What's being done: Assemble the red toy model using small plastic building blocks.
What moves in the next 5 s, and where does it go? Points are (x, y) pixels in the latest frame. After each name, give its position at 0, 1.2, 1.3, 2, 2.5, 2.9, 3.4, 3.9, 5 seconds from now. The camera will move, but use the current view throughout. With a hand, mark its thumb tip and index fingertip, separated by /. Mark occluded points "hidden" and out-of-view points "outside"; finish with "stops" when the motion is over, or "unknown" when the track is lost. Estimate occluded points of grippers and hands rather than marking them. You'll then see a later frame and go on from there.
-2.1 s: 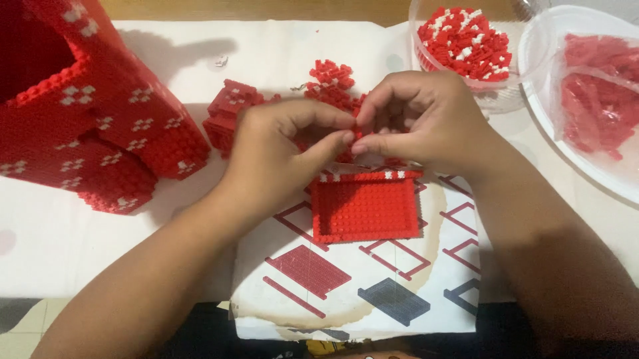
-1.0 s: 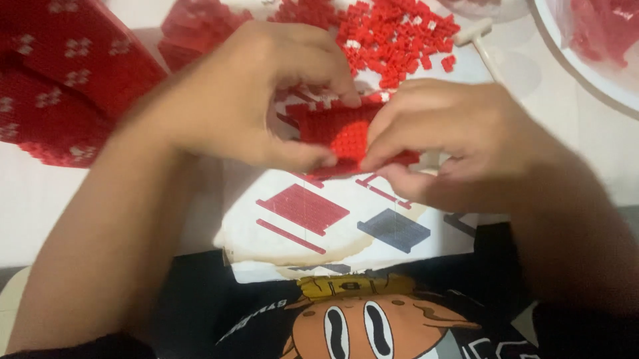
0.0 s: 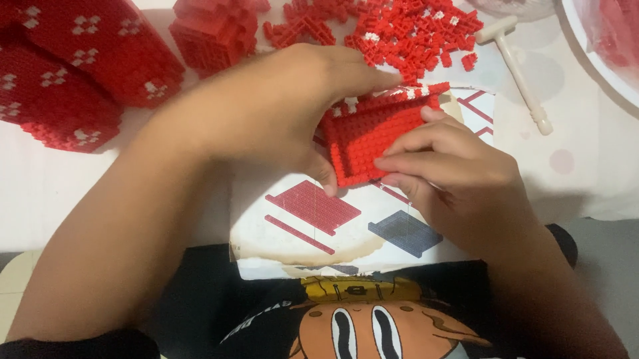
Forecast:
small white plastic mallet: (519, 74) (519, 74) (519, 74) (519, 74) (519, 74) (519, 74) (519, 74) (519, 74) (562, 78)
left hand: (326, 203)/(394, 79) (350, 197)/(400, 92) (351, 198)/(401, 93) (353, 197)/(400, 93) (351, 195)/(403, 93) (353, 196)/(401, 95) (352, 194)/(400, 91) (349, 195)/(403, 89) (348, 192)/(393, 88)
right hand: (387, 171)/(382, 167) (381, 181)/(377, 174) (382, 179)/(377, 177) (386, 177)/(379, 178) (390, 177)/(379, 178) (396, 173)/(381, 180) (391, 180)/(382, 176) (480, 150)/(486, 180) (587, 133)/(571, 127)

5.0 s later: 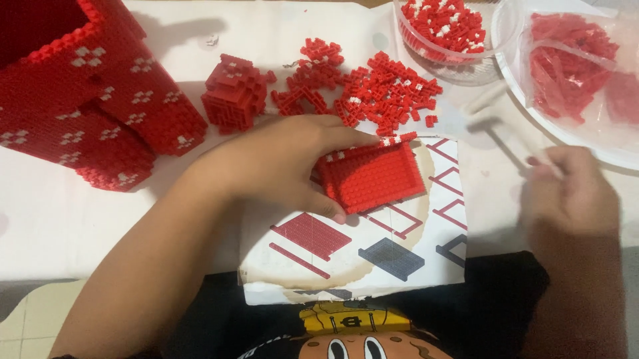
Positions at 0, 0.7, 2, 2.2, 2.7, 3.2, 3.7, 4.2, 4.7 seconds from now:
small white plastic mallet: (511, 130) (577, 253) (461, 185) (507, 141) (473, 140) stops
small red brick: hidden hidden hidden hidden hidden (380, 121) (458, 154) (439, 188) (407, 204)
left hand: (342, 225)/(376, 139) (345, 224)/(381, 139) (343, 228)/(378, 139) (343, 230)/(378, 143) (332, 231)/(373, 151) (334, 240)/(362, 151) (339, 239)/(364, 150) (343, 234)/(366, 151) (338, 236)/(362, 154)
right hand: (542, 172)/(530, 168) (549, 248)/(538, 248) (497, 207)/(486, 199) (519, 166)/(522, 159) (453, 139)/(458, 136) (378, 128)/(392, 131) (463, 165)/(461, 146) (449, 191)/(453, 185) (406, 213)/(408, 201)

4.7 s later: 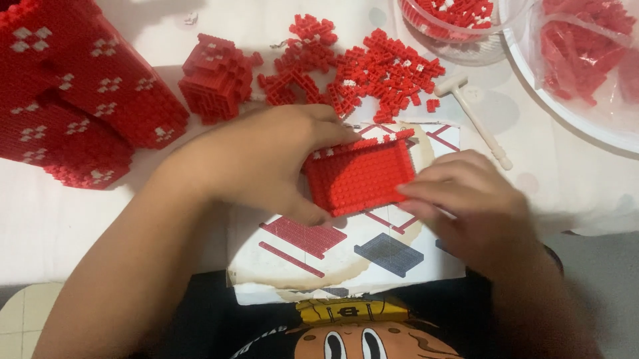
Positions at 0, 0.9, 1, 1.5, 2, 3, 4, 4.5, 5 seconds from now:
small white plastic mallet: (476, 122) (476, 122) (476, 122) (476, 122) (476, 122) (420, 210) (522, 234) (573, 255) (564, 231)
small red brick: (400, 195) (370, 207) (370, 207) hidden hidden hidden hidden hidden hidden
right hand: (399, 205)/(401, 192) (371, 215)/(372, 203) (371, 212)/(370, 203) (375, 208)/(377, 206) (406, 221)/(403, 176) (449, 230)/(442, 234) (488, 238)/(486, 222) (514, 248)/(487, 237) (499, 224)/(488, 216)

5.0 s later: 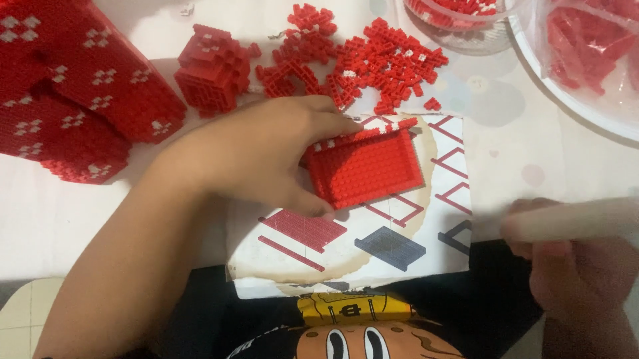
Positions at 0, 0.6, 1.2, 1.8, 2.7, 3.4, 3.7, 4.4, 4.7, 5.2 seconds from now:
red brick tray assembly: (364, 166) (364, 165) (393, 157) (393, 169) (433, 153) (425, 149) (415, 154) (406, 161) (398, 162) (427, 166)
small white plastic mallet: (569, 223) (543, 197) (500, 132) (479, 138) (459, 109) stops
left hand: (329, 222)/(355, 129) (330, 222)/(354, 128) (325, 191)/(371, 114) (331, 182)/(376, 112) (394, 187)/(391, 125) (399, 185)/(400, 118) (402, 182)/(401, 139) (393, 181)/(396, 137) (397, 181)/(391, 141) (395, 172)/(414, 102)
right hand: (503, 217)/(491, 209) (519, 212)/(518, 223) (516, 152)/(517, 148) (496, 154)/(507, 144) (414, 186)/(454, 128) (403, 178)/(447, 130) (396, 174)/(432, 139) (390, 174)/(423, 145) (390, 196)/(407, 140) (473, 137)/(452, 120)

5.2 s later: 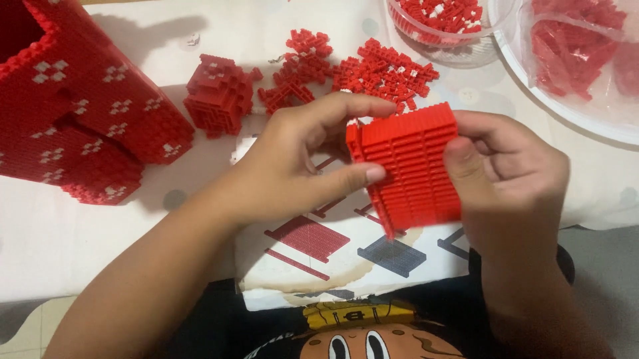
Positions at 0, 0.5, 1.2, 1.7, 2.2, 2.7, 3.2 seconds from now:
red brick tray assembly: (409, 170) (410, 194) (429, 173) (428, 179) (416, 164) (411, 153) (423, 154)
left hand: (379, 176)/(394, 111) (383, 185)/(399, 120) (385, 193)/(401, 161) (391, 197)/(404, 165) (393, 183)/(402, 149) (386, 171)/(404, 147) (385, 167)/(405, 158)
right hand: (448, 140)/(433, 126) (445, 128)/(411, 142) (466, 204)/(455, 152) (458, 198)/(459, 168) (428, 178)/(464, 127) (433, 178)/(443, 153) (443, 192)/(433, 198)

